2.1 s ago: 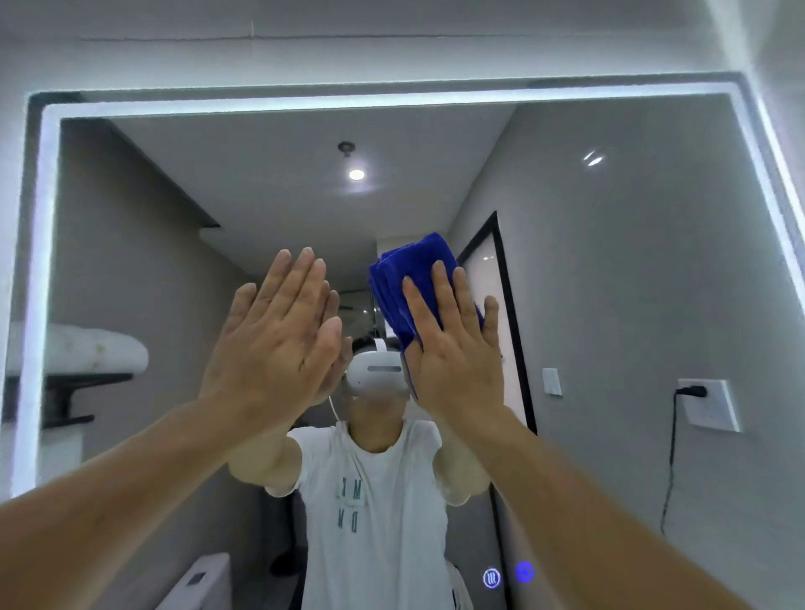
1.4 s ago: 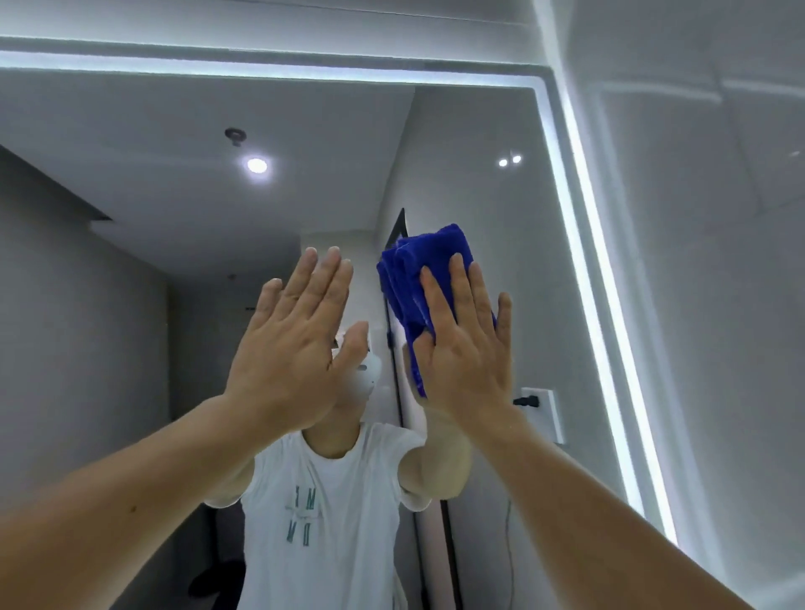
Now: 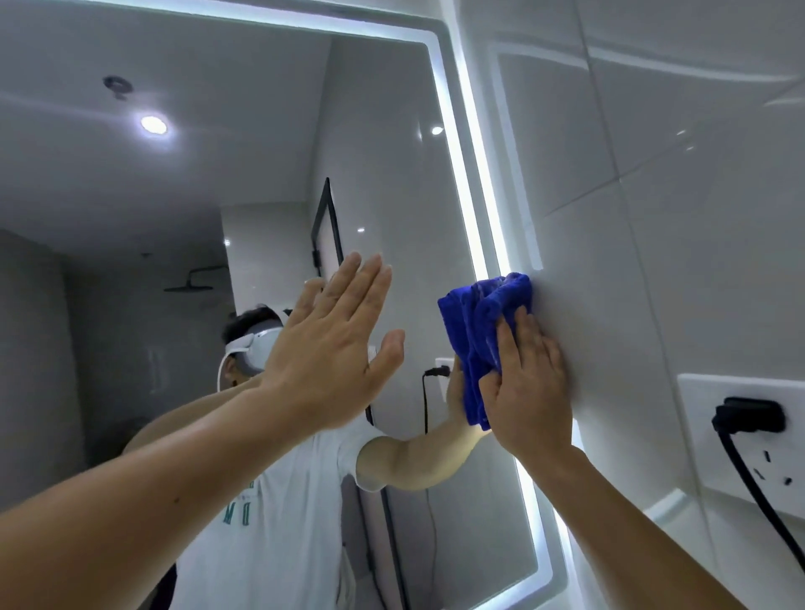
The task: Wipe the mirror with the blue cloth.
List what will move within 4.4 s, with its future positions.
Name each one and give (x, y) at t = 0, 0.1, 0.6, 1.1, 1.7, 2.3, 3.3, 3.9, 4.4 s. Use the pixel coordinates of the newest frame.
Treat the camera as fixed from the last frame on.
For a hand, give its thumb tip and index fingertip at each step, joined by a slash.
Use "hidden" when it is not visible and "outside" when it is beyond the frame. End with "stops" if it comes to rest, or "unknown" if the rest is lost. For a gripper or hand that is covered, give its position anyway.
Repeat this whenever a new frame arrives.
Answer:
blue cloth: (488, 340) (491, 348) (407, 363) (293, 395) outside outside outside outside outside
left hand: (395, 326)/(382, 256) (381, 334)/(368, 262) (314, 345)/(309, 268) (148, 398)/(154, 320) outside outside unknown
right hand: (501, 364)/(508, 323) (503, 374)/(509, 331) (400, 386)/(409, 338) (272, 431)/(292, 372) outside outside outside unknown

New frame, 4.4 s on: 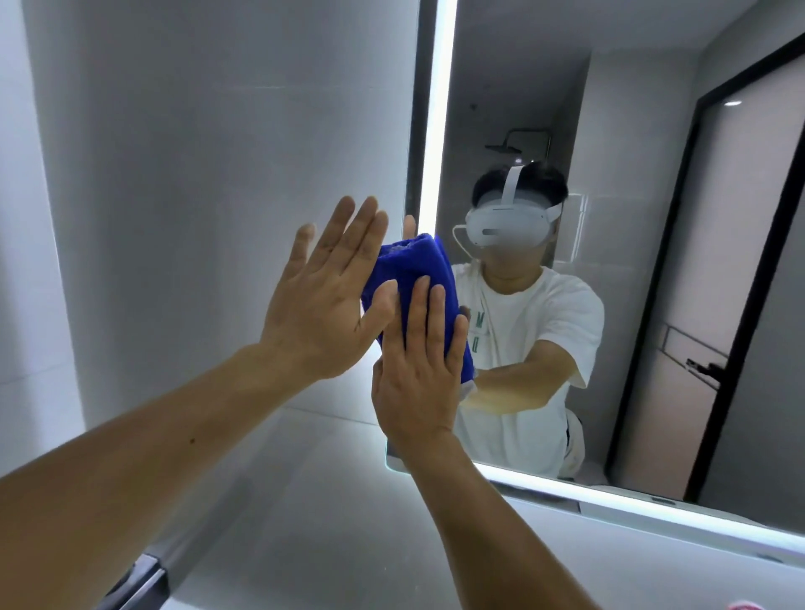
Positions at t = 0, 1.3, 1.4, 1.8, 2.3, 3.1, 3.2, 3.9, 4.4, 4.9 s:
blue cloth: (419, 302) outside outside (567, 385) (421, 396) (523, 433) (560, 441) (771, 499) outside outside
left hand: (392, 275)/(380, 211) (597, 344)/(595, 273) (601, 350)/(597, 279) (454, 375)/(446, 308) (339, 380)/(333, 325) (431, 406)/(428, 343) (469, 413)/(467, 346) (674, 447)/(707, 371) outside/(804, 392) outside
right hand: (400, 338)/(409, 290) (779, 384)/outside (789, 388)/outside (525, 410)/(569, 370) (393, 429)/(418, 380) (501, 472)/(527, 426) (538, 479)/(564, 434) (737, 542)/(779, 496) outside outside

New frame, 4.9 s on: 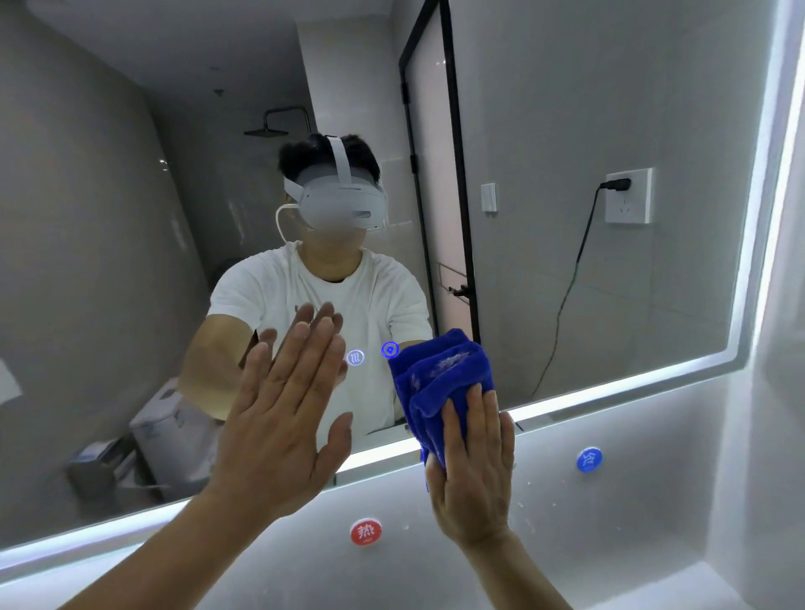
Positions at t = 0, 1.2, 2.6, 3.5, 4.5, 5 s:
blue cloth: (449, 396) (496, 315) (764, 106) (678, 185) (235, 225) outside
left hand: (347, 398)/(332, 335) (503, 298)/(484, 226) (662, 263)/(652, 194) (587, 261)/(568, 192) (119, 337)/(60, 249) outside
right hand: (439, 434)/(450, 393) (465, 362)/(483, 312) (740, 143)/(768, 86) (634, 208)/(676, 164) (208, 275)/(209, 198) outside

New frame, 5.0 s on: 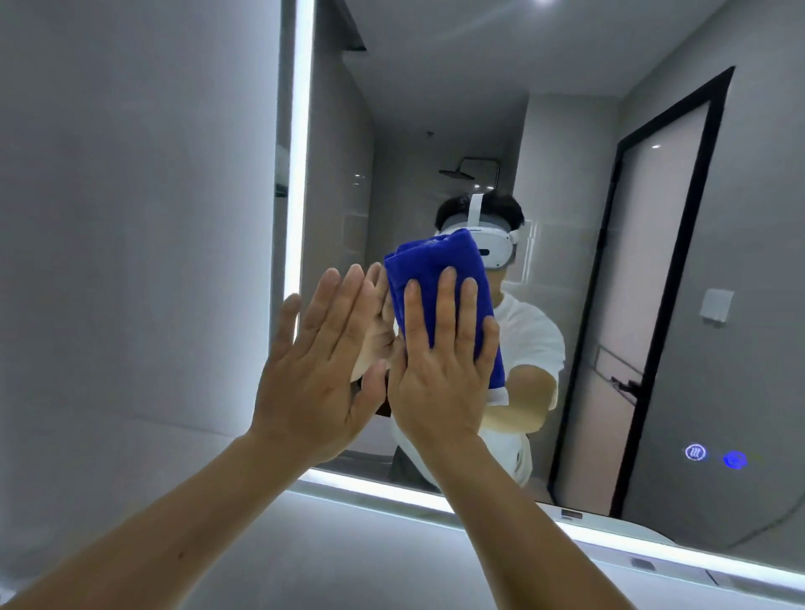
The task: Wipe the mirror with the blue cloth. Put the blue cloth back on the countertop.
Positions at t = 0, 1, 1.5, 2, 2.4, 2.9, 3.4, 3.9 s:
blue cloth: (443, 304) (309, 419) (349, 486) (400, 543) outside outside outside outside
left hand: (376, 352)/(366, 288) (242, 403)/(234, 340) (262, 435)/(259, 366) (261, 503)/(272, 432) outside outside outside outside
right hand: (409, 328)/(426, 282) (297, 480)/(260, 428) (391, 523)/(321, 501) (404, 577)/(365, 545) outside outside outside outside

